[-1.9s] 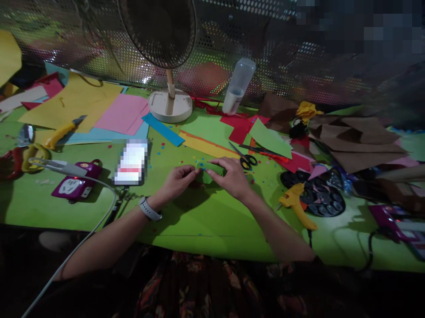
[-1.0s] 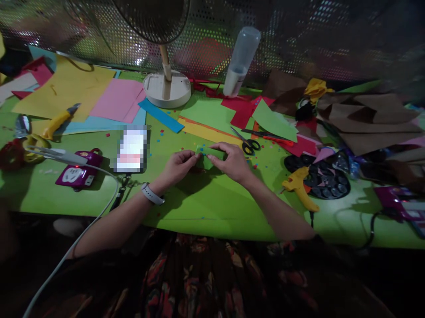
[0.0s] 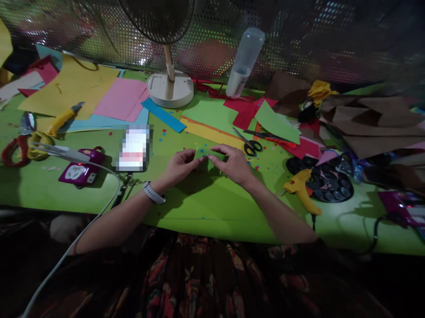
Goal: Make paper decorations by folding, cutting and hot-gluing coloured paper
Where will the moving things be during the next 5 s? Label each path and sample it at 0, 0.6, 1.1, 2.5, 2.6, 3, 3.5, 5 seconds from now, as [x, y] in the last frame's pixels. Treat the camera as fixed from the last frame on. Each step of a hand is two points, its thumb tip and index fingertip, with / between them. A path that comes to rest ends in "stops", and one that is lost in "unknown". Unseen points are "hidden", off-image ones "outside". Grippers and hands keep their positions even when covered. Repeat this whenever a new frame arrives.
green paper strip with blue dots and a yellow triangle: [212, 158] [210, 161] [216, 158] [212, 147] [213, 148] [213, 146] stops
yellow hot glue gun: [300, 186] [300, 186] [300, 186] [308, 174] [291, 168] [231, 159] [229, 162] [229, 162]
left hand: [207, 159]/[204, 161] [206, 159]/[187, 167] [207, 162]/[199, 165] [196, 145]/[192, 154] [196, 145]/[192, 154] [194, 145]/[192, 154] [198, 146]/[195, 156] [199, 147]/[196, 157]
right hand: [209, 156]/[207, 151] [211, 159]/[204, 146] [217, 151]/[210, 140] [292, 181]/[293, 176] [278, 178]/[277, 174] [224, 171]/[218, 166] [218, 168]/[219, 168] [218, 169]/[222, 171]

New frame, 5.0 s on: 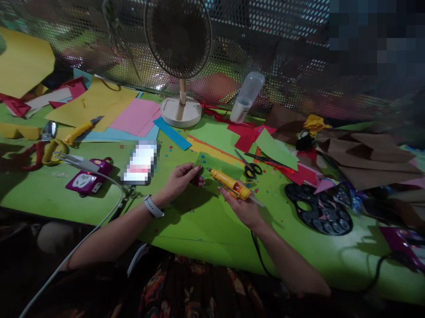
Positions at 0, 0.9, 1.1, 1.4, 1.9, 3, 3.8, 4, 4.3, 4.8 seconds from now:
green paper strip with blue dots and a yellow triangle: [220, 166] [219, 166] [219, 167] [217, 168] [204, 146] [202, 149] stops
yellow hot glue gun: [231, 185] [230, 185] [230, 186] [226, 190] [305, 209] [297, 215] stops
left hand: [203, 167]/[200, 176] [203, 168]/[200, 177] [203, 168]/[200, 176] [203, 170]/[200, 178] [184, 150]/[180, 156] [186, 152]/[184, 159] stops
right hand: [220, 190]/[223, 191] [219, 190]/[224, 192] [219, 190]/[224, 192] [221, 193]/[226, 195] [293, 210]/[313, 199] [192, 191]/[197, 172] [216, 168]/[211, 168] [208, 175]/[206, 168] [203, 178]/[206, 168] [196, 184]/[200, 169]

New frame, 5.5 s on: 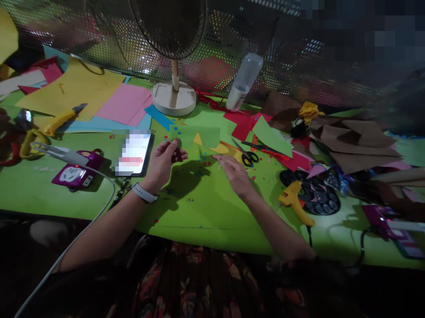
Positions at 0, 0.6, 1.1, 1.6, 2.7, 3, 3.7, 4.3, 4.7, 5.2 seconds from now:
green paper strip with blue dots and a yellow triangle: [197, 136] [197, 138] [204, 145] [209, 155] [209, 156] [212, 161] [209, 164] stops
left hand: [181, 141]/[179, 148] [182, 142]/[180, 148] [189, 147]/[187, 154] [200, 159]/[198, 162] [199, 158]/[199, 163] [203, 161]/[200, 170] [203, 163]/[200, 165] [203, 162]/[194, 170] [203, 163]/[197, 168] [201, 160]/[197, 162]
right hand: [220, 159]/[210, 157] [194, 170]/[196, 159] [229, 156]/[212, 157] [208, 164]/[201, 151] [210, 164]/[207, 146] [218, 156]/[215, 152] [213, 161]/[211, 160] [214, 162]/[212, 160] [214, 161]/[212, 159] [217, 161]/[215, 161]

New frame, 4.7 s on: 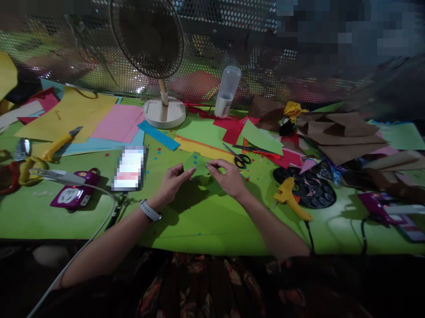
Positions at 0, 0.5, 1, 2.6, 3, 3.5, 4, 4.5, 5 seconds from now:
green paper strip with blue dots and a yellow triangle: [203, 170] [204, 171] [208, 166] [175, 155] [178, 159] [183, 159] stops
yellow hot glue gun: [288, 195] [288, 195] [288, 195] [289, 180] [219, 172] stops
left hand: [195, 170]/[191, 176] [193, 168]/[190, 170] [190, 165]/[186, 166] [188, 162]/[188, 164] [190, 166]/[190, 167] [194, 169]/[195, 172] stops
right hand: [206, 167]/[204, 166] [209, 167]/[208, 167] [212, 163]/[212, 165] [272, 190]/[276, 182] [208, 182]/[211, 178] [206, 184]/[211, 182] [206, 182]/[208, 177] [207, 183]/[211, 182] [207, 183]/[211, 182]

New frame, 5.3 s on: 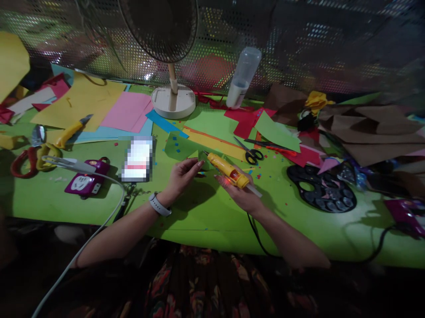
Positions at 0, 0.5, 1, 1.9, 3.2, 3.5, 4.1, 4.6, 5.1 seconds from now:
green paper strip with blue dots and a yellow triangle: [193, 152] [193, 152] [192, 150] [177, 143] [175, 142] [176, 142] [176, 144] [177, 145] [184, 149]
yellow hot glue gun: [228, 170] [228, 171] [227, 171] [304, 188] [304, 192] stops
left hand: [204, 164]/[203, 167] [204, 164]/[203, 167] [205, 163]/[204, 165] [191, 149]/[188, 151] [187, 149]/[186, 151] [187, 149]/[186, 151] [189, 149]/[188, 152] [189, 150]/[188, 152] [197, 156]/[196, 157]
right hand: [216, 179]/[221, 179] [216, 179]/[221, 179] [216, 179]/[221, 180] [293, 190]/[305, 184] [202, 175]/[205, 157] [204, 169]/[206, 157] [209, 167]/[210, 155] [206, 164]/[206, 154] [233, 149]/[222, 149]

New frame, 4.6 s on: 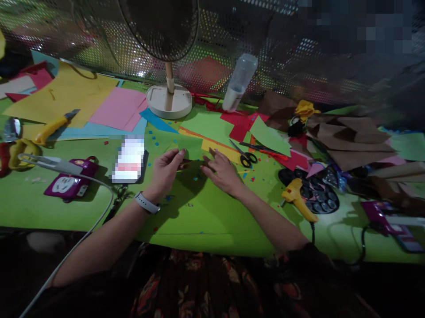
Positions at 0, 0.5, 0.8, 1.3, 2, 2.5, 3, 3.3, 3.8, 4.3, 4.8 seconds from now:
left hand: [186, 151]/[185, 153] [194, 157]/[192, 159] [185, 151]/[183, 153] [185, 151]/[182, 153] [188, 152]/[185, 154] [185, 150]/[183, 153] stops
right hand: [202, 166]/[202, 156] [230, 152]/[219, 151] [214, 165]/[211, 157] [197, 185]/[200, 167] [215, 166]/[206, 160] [201, 181]/[201, 169] [198, 182]/[198, 168] [202, 177]/[200, 166] [204, 184]/[204, 167] [207, 178]/[207, 164] [207, 162]/[204, 163]

